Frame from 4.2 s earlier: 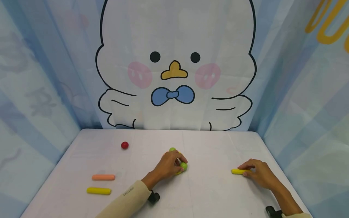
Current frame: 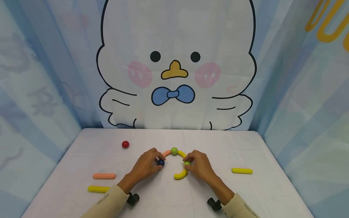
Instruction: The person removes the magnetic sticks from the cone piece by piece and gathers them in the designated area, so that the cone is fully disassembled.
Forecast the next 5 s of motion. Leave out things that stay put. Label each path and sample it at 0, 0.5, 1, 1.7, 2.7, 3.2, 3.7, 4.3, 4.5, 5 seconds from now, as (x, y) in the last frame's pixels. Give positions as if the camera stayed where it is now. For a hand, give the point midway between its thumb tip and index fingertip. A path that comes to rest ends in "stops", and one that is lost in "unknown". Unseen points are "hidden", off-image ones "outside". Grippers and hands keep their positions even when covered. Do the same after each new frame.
curved yellow magnetic stick: (182, 176) (190, 177) (196, 177) (197, 178) (195, 178) (195, 178) (195, 177) (200, 180) (207, 178) (225, 176)
curved yellow magnetic stick: (183, 154) (185, 155) (185, 155) (185, 156) (186, 157) (190, 160) hidden hidden hidden hidden
dark blue magnetic ball: (161, 163) (159, 160) (158, 156) (158, 149) stops
left hand: (165, 163) (163, 161) (161, 157) (161, 150) (185, 157) (193, 163) stops
right hand: (185, 163) (189, 164) (190, 164) (190, 165) (195, 165) (194, 171) (194, 171) (198, 174) (205, 172) (223, 170)

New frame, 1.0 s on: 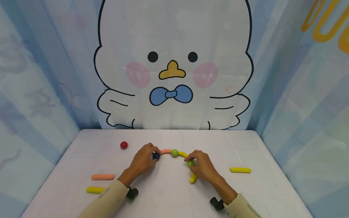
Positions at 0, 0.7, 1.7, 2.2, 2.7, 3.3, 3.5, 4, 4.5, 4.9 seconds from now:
curved yellow magnetic stick: (194, 177) (195, 178) (193, 177) (193, 177) (193, 177) (198, 179) (205, 177) (223, 175) (230, 178) (231, 178)
curved pink magnetic stick: (166, 151) (166, 148) (166, 148) (166, 148) (166, 148) (166, 148) (166, 148) (166, 148) (167, 146) (170, 143)
dark blue magnetic ball: (156, 156) (156, 149) (156, 149) (156, 149) (156, 149) (156, 149) (156, 149) (156, 149) (158, 146) (161, 141)
left hand: (160, 157) (159, 150) (183, 157) (191, 163) (191, 163) (190, 163) (190, 163) (191, 164) (192, 166) (189, 165)
right hand: (189, 164) (188, 165) (193, 165) (193, 171) (193, 171) (196, 173) (203, 171) (221, 169) (228, 171) (229, 172)

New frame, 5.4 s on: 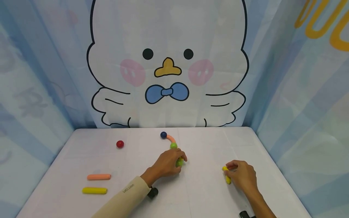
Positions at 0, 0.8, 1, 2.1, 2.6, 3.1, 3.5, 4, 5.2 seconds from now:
green magnetic ball: (180, 162) (176, 163) (175, 164) (173, 164) (173, 165) (171, 165) (165, 165) (149, 159) (114, 144)
curved pink magnetic stick: (171, 138) (175, 139) (178, 140) stops
dark blue magnetic ball: (164, 135) (168, 134) (172, 134) stops
left hand: (184, 163) (180, 163) (179, 164) (177, 164) (176, 165) (173, 164) (167, 164) (152, 159) (117, 144)
right hand: (226, 169) (213, 161) (206, 160) (181, 152) stops

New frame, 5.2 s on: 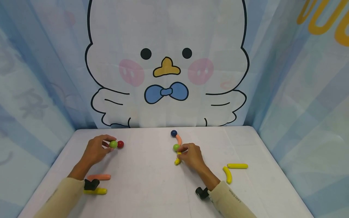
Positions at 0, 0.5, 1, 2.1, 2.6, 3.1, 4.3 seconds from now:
green magnetic ball: (177, 148) (177, 148) (177, 148) (175, 149) (172, 153) stops
curved pink magnetic stick: (179, 139) (179, 139) (179, 139) (175, 141) (169, 145) hidden hidden
dark blue magnetic ball: (174, 133) (174, 133) (174, 133) (169, 136) (160, 141) hidden (159, 140)
left hand: (117, 144) (113, 144) (114, 145) (146, 142) (163, 148) (172, 153) (174, 153)
right hand: (178, 153) (178, 153) (179, 153) (178, 154) (179, 156) (179, 155) (183, 159)

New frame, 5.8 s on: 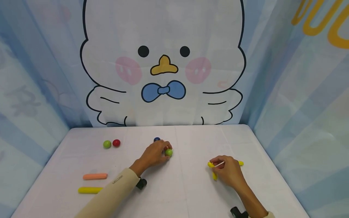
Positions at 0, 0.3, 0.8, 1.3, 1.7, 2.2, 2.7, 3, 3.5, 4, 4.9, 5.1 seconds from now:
green magnetic ball: (169, 153) (169, 153) (167, 153) (166, 153) (166, 154) (167, 156) (167, 157) (168, 157) (168, 158) (165, 159) (144, 154) (137, 153)
curved pink magnetic stick: hidden hidden (172, 145) (172, 145) (174, 149) (174, 150) stops
dark blue magnetic ball: (157, 139) (161, 139) (167, 138) (168, 138) (173, 140) (172, 141) stops
left hand: (172, 153) (173, 154) (172, 154) (170, 154) (170, 154) (172, 156) (172, 158) (172, 158) (172, 158) (169, 159) (148, 154) (141, 153)
right hand: (212, 165) (215, 166) (215, 168) (213, 166) (201, 162) (184, 153) (177, 145) (174, 142) stops

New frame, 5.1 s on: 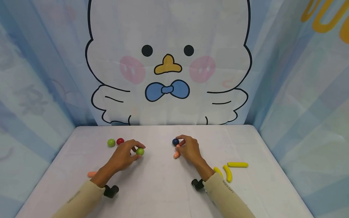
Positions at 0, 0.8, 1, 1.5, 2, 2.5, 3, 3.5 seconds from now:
green magnetic ball: (140, 152) (111, 150) (107, 150) (106, 152) (106, 153) (103, 155) (100, 157) (100, 157)
left hand: (144, 152) (116, 151) (112, 150) (111, 153) (110, 152) (117, 145) (143, 145) (162, 149)

